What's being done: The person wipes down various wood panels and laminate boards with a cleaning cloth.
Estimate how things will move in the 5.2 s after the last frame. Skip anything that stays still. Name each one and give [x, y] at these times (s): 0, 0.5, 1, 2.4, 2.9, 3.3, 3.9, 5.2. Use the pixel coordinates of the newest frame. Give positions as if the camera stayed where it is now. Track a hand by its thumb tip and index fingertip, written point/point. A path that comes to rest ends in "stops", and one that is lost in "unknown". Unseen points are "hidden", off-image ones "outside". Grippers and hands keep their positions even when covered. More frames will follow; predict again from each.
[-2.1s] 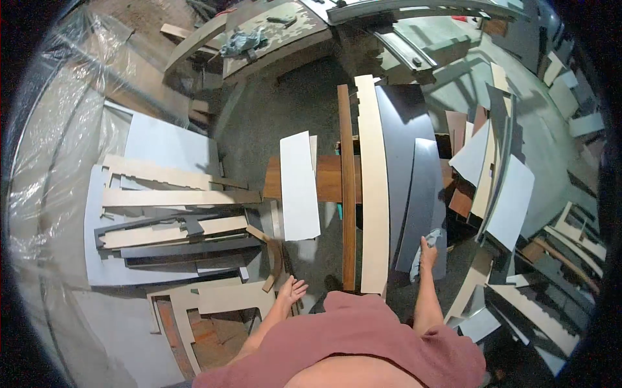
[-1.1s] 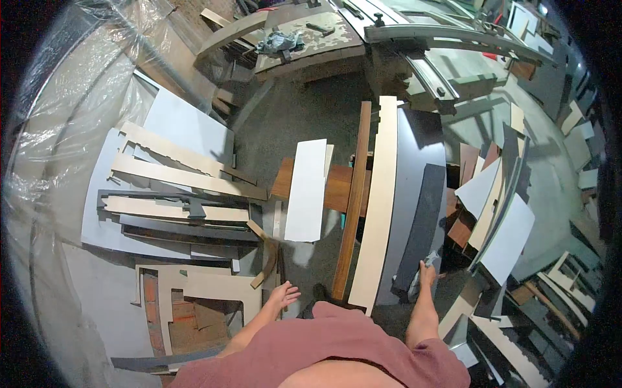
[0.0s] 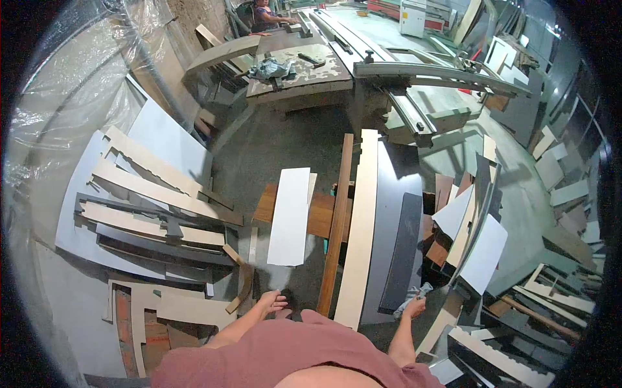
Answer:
blue-grey cleaning cloth: [413, 299] [411, 303] [395, 319] [364, 321] [364, 320] [364, 320] [370, 321] [396, 344]
left hand: [279, 290]/[280, 293] [242, 271]/[245, 274] [249, 268]/[252, 271] [262, 278]/[263, 281] [264, 279]/[265, 282] [264, 279]/[265, 282] [270, 282]/[272, 285] [291, 255]/[294, 259]
right hand: [418, 295]/[422, 297] [428, 297]/[430, 305] [408, 313]/[412, 322] [365, 319]/[371, 320] [365, 318]/[371, 320] [366, 317]/[370, 319] [367, 318]/[372, 323] [394, 343]/[401, 343]

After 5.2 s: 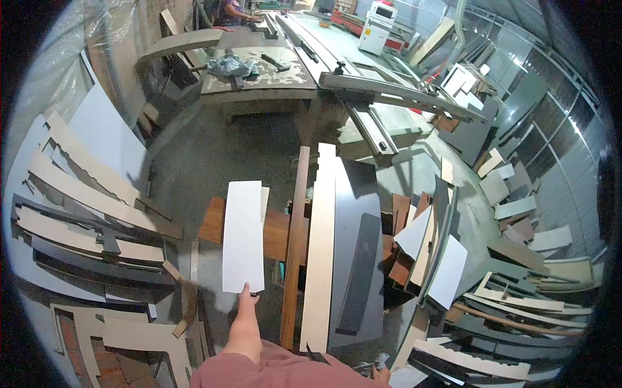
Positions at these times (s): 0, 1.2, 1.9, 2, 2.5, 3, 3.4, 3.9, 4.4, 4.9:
blue-grey cleaning cloth: [373, 365] [342, 362] [246, 277] [243, 276] [208, 268] [264, 286] [279, 232] [351, 252] [341, 248] [364, 296]
white rectangular laminate panel: [243, 237] [240, 235] [233, 227] [230, 226] [193, 212] [198, 214] [290, 249] [286, 276] [284, 298] [285, 312]
left hand: [245, 281]/[247, 284] [227, 277]/[235, 278] [218, 274]/[225, 278] [215, 272]/[223, 276] [170, 249]/[181, 248] [165, 225]/[175, 224] [214, 238]/[219, 238] [223, 251]/[225, 250] [214, 263]/[224, 261] [195, 271]/[207, 267]
right hand: [371, 364]/[377, 362] [342, 360]/[349, 359] [243, 275]/[252, 276] [239, 276]/[248, 276] [205, 260]/[207, 261] [269, 273]/[269, 274] [284, 272]/[277, 243] [330, 265]/[339, 254] [335, 253]/[342, 243] [365, 291]/[352, 296]

